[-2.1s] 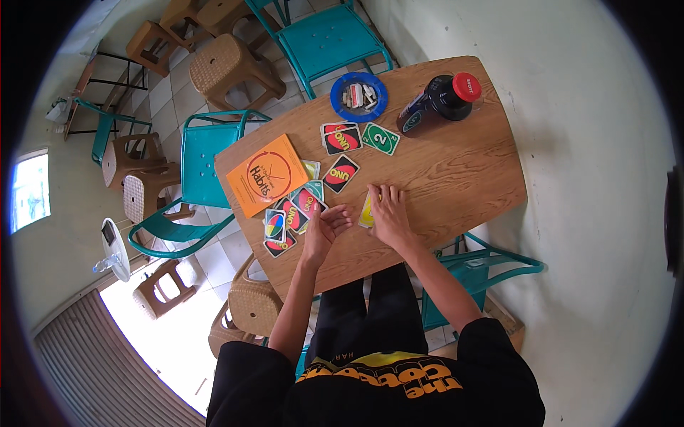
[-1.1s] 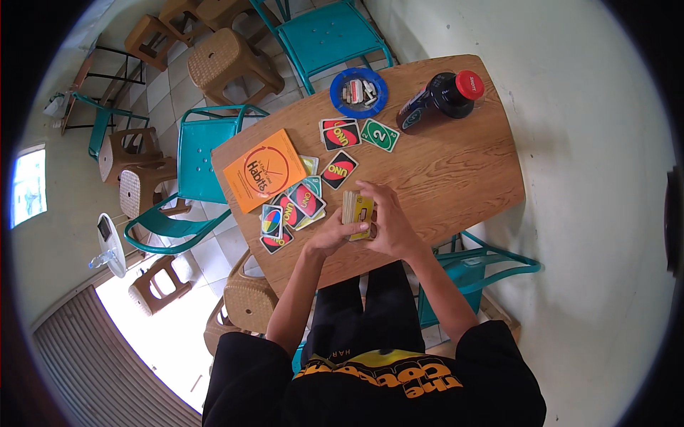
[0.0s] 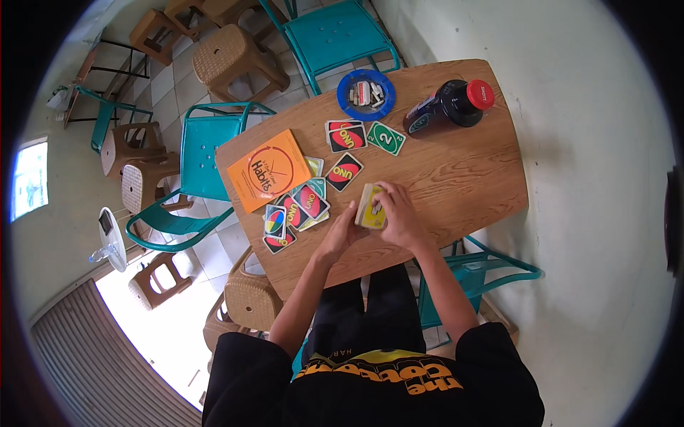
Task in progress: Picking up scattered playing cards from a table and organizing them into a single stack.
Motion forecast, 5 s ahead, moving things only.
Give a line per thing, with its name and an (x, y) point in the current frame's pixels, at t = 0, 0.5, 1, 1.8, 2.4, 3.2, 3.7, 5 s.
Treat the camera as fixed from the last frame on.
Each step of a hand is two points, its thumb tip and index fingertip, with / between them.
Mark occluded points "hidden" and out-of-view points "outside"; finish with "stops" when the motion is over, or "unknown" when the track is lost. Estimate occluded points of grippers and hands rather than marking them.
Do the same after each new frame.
thick stack of UNO cards: (373, 207) (377, 189) stops
yellow 2 UNO card: (344, 172) (344, 172) (344, 177) (325, 215) (335, 210) hidden hidden hidden
green 2 UNO card: (386, 138) (386, 138) (386, 138) (383, 136) (383, 148) (350, 213) (361, 221) (377, 187)
left hand: (351, 200)/(372, 208) (317, 218)/(339, 223) (313, 216)/(338, 219) (306, 202)/(340, 197) (313, 195)/(351, 194) (325, 198)/(358, 197) (344, 205)/(364, 210) (327, 203)/(348, 201)
right hand: (376, 225)/(379, 203) (354, 196)/(366, 174) (350, 174)/(358, 162) (376, 163)/(381, 144) (387, 153)/(391, 148) (356, 224)/(363, 195) (362, 242)/(362, 219) (359, 190)/(367, 159)

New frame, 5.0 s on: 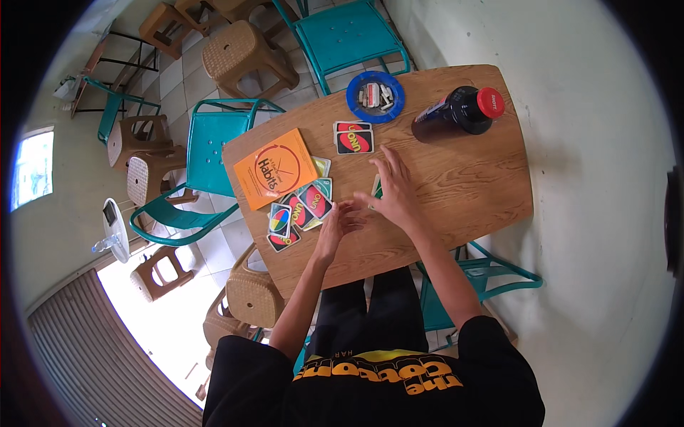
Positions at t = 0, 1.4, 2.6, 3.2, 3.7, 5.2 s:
thick stack of UNO cards: (378, 188) (378, 188) (378, 188) (378, 188) (378, 188) (360, 230)
blue 2 UNO card: (355, 142) (314, 212) (301, 221) (346, 202) hidden hidden
green 0 UNO card: (314, 200) (313, 196) (326, 195) (348, 223) (369, 217) (365, 232)
left hand: (334, 204)/(354, 202) (308, 213)/(324, 205) (288, 222)/(309, 207) (329, 209)/(353, 207) (351, 211)/(371, 216) (370, 239)/(372, 225)
right hand: (366, 191)/(375, 161) (333, 202)/(334, 196) (336, 206)/(337, 196) (353, 241)/(351, 215) (369, 236)/(372, 212) (361, 254)/(356, 211)

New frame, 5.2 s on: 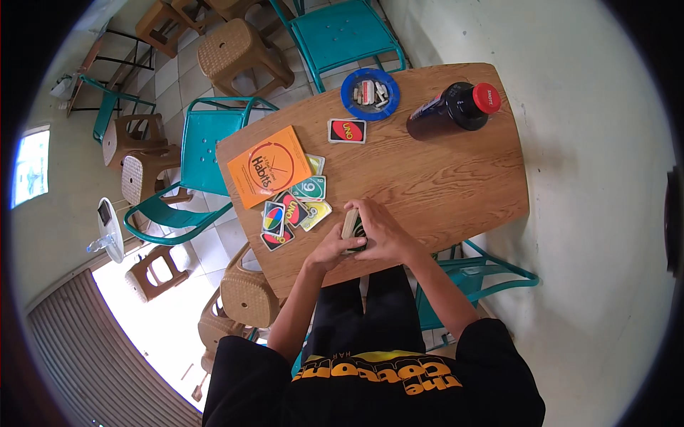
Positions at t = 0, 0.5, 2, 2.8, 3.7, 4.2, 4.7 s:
thick stack of UNO cards: (354, 227) (357, 227) (388, 167) stops
green 0 UNO card: (359, 230) (361, 227) (390, 167) stops
yellow UNO card: (346, 131) (346, 131) (350, 132) (347, 156) (319, 205) (328, 186) hidden
red 6 UNO card: hidden hidden hidden (344, 136) (343, 142) (333, 208) (343, 207)
left hand: (365, 237)/(366, 223) (350, 214)/(360, 210) (348, 144)/(348, 119) (354, 158)/(339, 152) (296, 191)/(327, 183) (303, 184)/(338, 173) (323, 184)/(355, 188)
right hand: (355, 252)/(350, 209) (360, 250)/(358, 207) (363, 213)/(371, 203) (367, 212)/(371, 203) (341, 150)/(355, 129) (339, 222)/(338, 205) (351, 229)/(354, 206)

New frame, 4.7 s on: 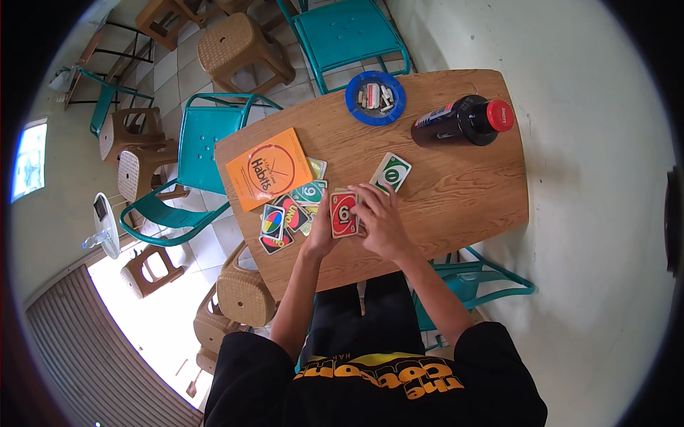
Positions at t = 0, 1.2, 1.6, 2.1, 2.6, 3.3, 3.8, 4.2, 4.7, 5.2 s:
red 6 UNO card: (344, 215) (366, 207) (390, 175) stops
black wild UNO card: (293, 213) (293, 213) (293, 213) (293, 213) (293, 213) (295, 212) (307, 212) (298, 243) (286, 252) (284, 255)
left hand: (324, 190)/(357, 195) (352, 191)/(370, 208) (342, 183)/(365, 187) (325, 193)/(351, 195) (259, 237)/(282, 229) (256, 250)/(275, 242) (270, 242)/(289, 238) (287, 232)/(298, 221) (273, 240)/(286, 228) (271, 244)/(284, 231)
right hand: (351, 236)/(355, 214) (370, 227)/(374, 206) (389, 197)/(396, 178) (375, 194)/(386, 172) (300, 227)/(306, 204) (302, 222)/(305, 200) (316, 214)/(315, 205) (308, 228)/(298, 228) (298, 223)/(303, 201) (298, 219)/(303, 212)

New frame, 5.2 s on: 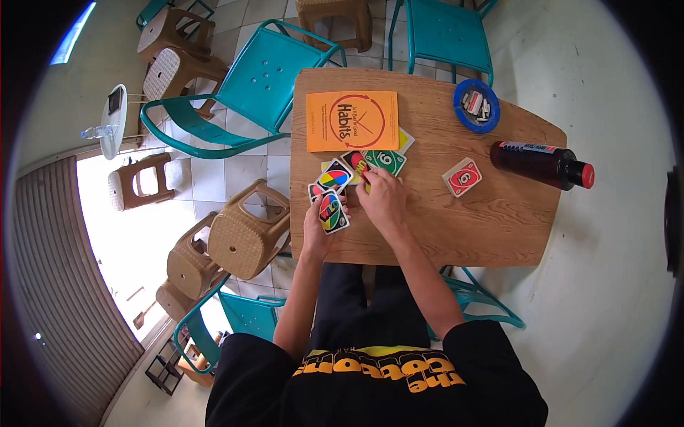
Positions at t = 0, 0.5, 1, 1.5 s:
black wild UNO card: (331, 212) (350, 205) hidden hidden
blue 4 UNO card: (358, 168) (370, 184) (380, 201) (420, 211)
left hand: (318, 196)/(335, 188) (329, 185)/(353, 179) (358, 174)/(394, 179) (413, 180)/(427, 198)
right hand: (361, 181)/(368, 176) (386, 199)/(386, 187) (390, 222)/(401, 208) (415, 231)/(426, 213)

